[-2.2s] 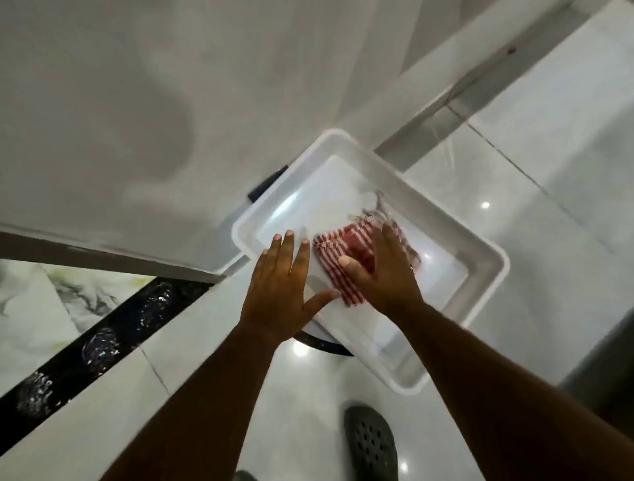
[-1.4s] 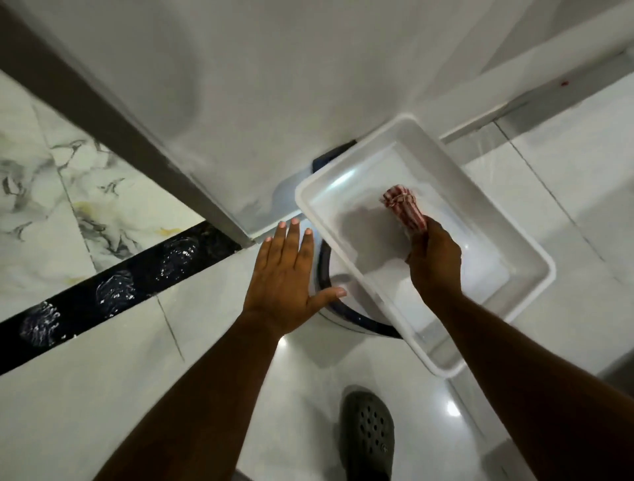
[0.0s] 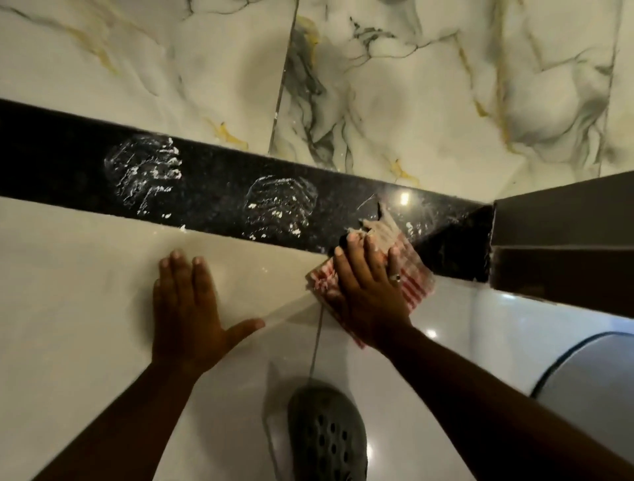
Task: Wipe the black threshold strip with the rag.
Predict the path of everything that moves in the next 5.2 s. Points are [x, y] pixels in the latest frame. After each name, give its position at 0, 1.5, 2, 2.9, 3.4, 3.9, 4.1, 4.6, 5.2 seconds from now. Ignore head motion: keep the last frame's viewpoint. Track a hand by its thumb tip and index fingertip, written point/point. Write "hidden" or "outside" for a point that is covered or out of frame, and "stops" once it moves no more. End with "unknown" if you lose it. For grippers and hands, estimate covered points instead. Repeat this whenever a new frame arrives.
red and white striped rag: [371, 275] [393, 219] [468, 206] [362, 228] [407, 219] [298, 184] [359, 192] [336, 174] [303, 204]
left hand: [260, 317]/[197, 264] [259, 299]/[209, 235] [255, 296]/[207, 234] [254, 293]/[207, 233] [205, 267]/[130, 234] [208, 266]/[132, 235] [207, 268]/[131, 234] stops
right hand: [329, 285]/[340, 249] [347, 223]/[377, 189] [436, 201]/[473, 174] [324, 229]/[356, 202] [375, 198]/[419, 198] [263, 205]/[273, 163] [319, 173]/[366, 161] [292, 172]/[325, 141] [287, 246]/[271, 203]

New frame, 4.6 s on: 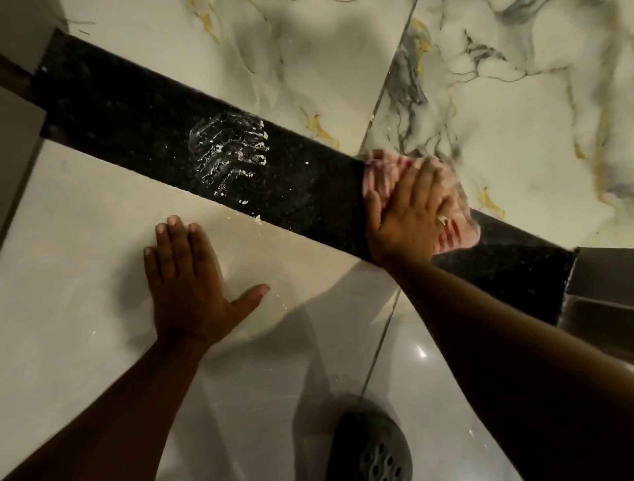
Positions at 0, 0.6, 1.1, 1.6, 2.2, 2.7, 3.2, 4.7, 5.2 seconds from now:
red and white striped rag: [418, 201] [376, 227] [288, 227] [318, 200] [290, 161] [205, 95] [208, 117] [171, 147] [337, 163]
left hand: [263, 279]/[188, 226] [261, 281]/[191, 223] [203, 267]/[120, 217] [204, 266]/[121, 216] [185, 267]/[95, 209] [176, 265]/[89, 208] [177, 264]/[97, 210] [176, 265]/[92, 210] [175, 263]/[86, 208]
right hand: [373, 191]/[411, 164] [352, 269]/[340, 219] [248, 265]/[258, 216] [266, 184]/[318, 168] [241, 167]/[275, 129] [154, 100]/[183, 61] [178, 151]/[176, 103] [125, 189]/[129, 142] [287, 145]/[331, 126]

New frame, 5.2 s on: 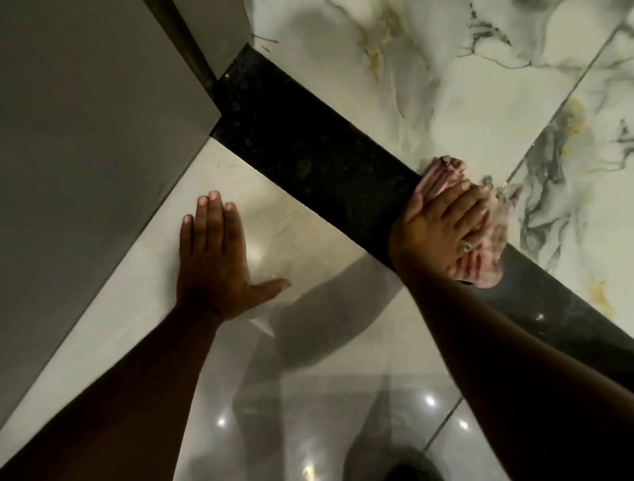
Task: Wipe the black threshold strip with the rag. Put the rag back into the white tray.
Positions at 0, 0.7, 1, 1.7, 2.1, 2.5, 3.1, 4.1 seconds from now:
red and white striped rag: [462, 222] [467, 260] [567, 300] [633, 376] [620, 385] outside hidden outside
left hand: [284, 274]/[224, 204] [363, 335]/[322, 255] [362, 336]/[321, 252] [460, 395]/[429, 315] [473, 400]/[448, 319] [504, 420]/[467, 323] unknown
right hand: [418, 193]/[463, 184] [417, 261]/[442, 226] [519, 285]/[550, 261] [604, 342]/outside [568, 371]/[579, 341] [616, 368]/[630, 350] unknown

